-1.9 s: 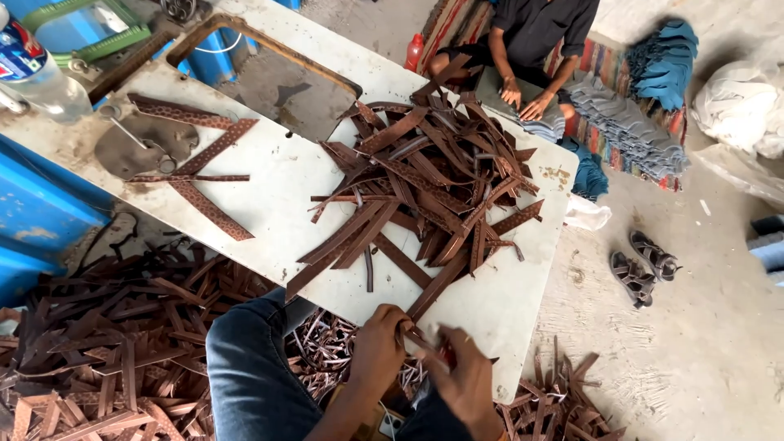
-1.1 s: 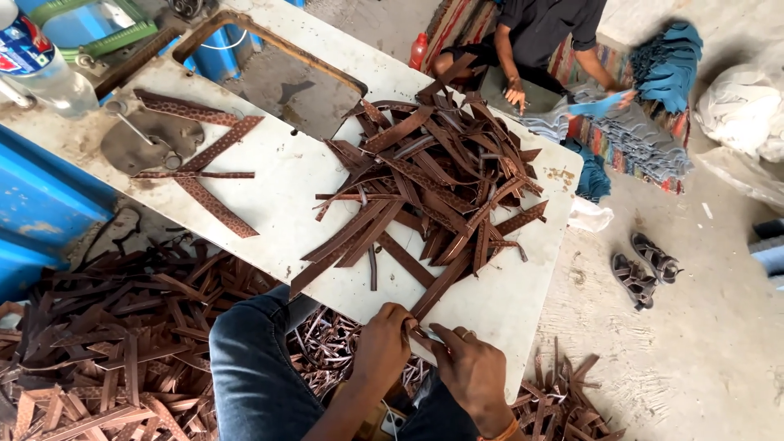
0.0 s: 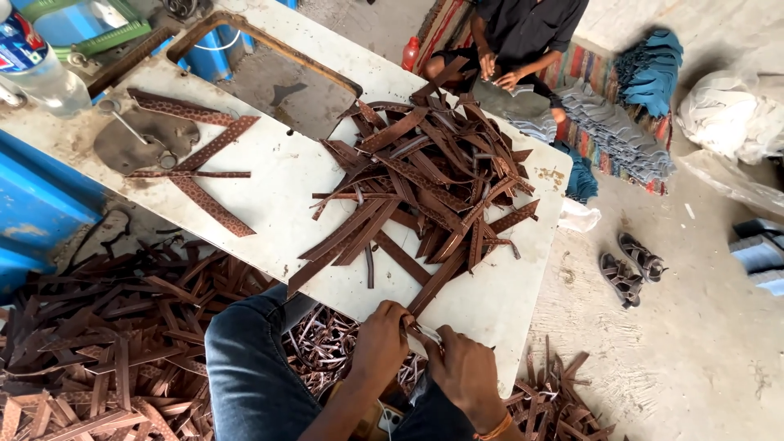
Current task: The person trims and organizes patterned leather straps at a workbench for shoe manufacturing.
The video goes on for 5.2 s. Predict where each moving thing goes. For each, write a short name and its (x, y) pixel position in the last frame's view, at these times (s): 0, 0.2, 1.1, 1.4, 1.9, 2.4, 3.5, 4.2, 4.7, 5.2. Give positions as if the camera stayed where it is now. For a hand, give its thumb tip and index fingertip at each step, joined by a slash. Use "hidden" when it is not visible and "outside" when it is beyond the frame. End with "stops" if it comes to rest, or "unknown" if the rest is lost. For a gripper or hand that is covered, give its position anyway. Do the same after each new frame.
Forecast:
small metal snips: (428, 334) (427, 332) (425, 327) (423, 325) (423, 325) (423, 327) (417, 323) stops
left hand: (403, 331)/(404, 321) (402, 331)/(404, 322) (402, 317)/(397, 317) (405, 318)/(400, 318) (402, 318)/(399, 317) (394, 316)/(396, 315) (392, 315)/(396, 314) (389, 314)/(388, 315) (380, 311)/(384, 313) (384, 319)/(387, 317)
right hand: (426, 339)/(441, 346) (425, 336)/(441, 344) (425, 335)/(438, 336) (424, 331)/(438, 337) (424, 332)/(438, 337) (423, 334)/(436, 338) (416, 328)/(429, 333) (416, 333)/(430, 338) (412, 330)/(427, 335) (408, 328)/(426, 335)

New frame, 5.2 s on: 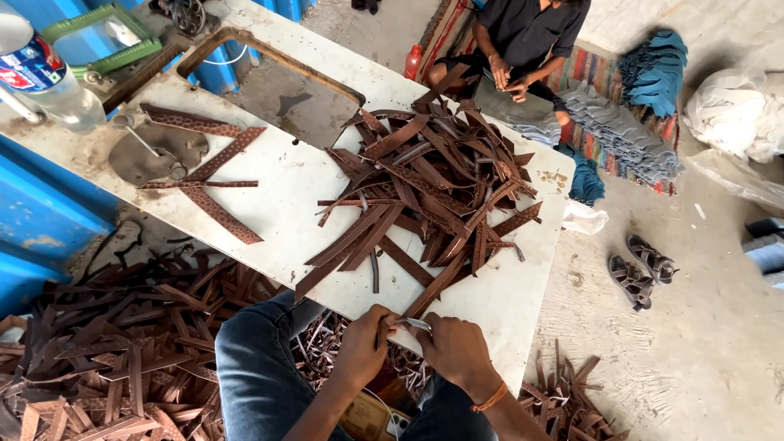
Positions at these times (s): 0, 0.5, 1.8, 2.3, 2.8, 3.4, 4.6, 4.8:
small metal snips: (418, 325) (417, 322) (416, 327) (418, 319) (432, 373) (377, 273) (419, 301) (412, 341)
brown V-shaped leather strap: (409, 316) (407, 315) (406, 317) (403, 311) (423, 351) hidden hidden hidden
brown V-shaped leather strap: (353, 234) (353, 234) (353, 234) (353, 234) (353, 234) (353, 234) (372, 306) (376, 301)
left hand: (388, 322)/(391, 320) (389, 321)/(391, 321) (386, 319)/(389, 318) (368, 318)/(377, 317) (272, 331)/(286, 333) (346, 345)/(344, 336) (365, 381)/(369, 371) (382, 367)/(390, 359)
right hand: (412, 329)/(431, 336) (409, 325)/(425, 331) (410, 330)/(426, 338) (418, 331)/(430, 325) (417, 373)/(424, 357) (357, 269)/(362, 258) (411, 302)/(406, 290) (401, 338)/(411, 325)

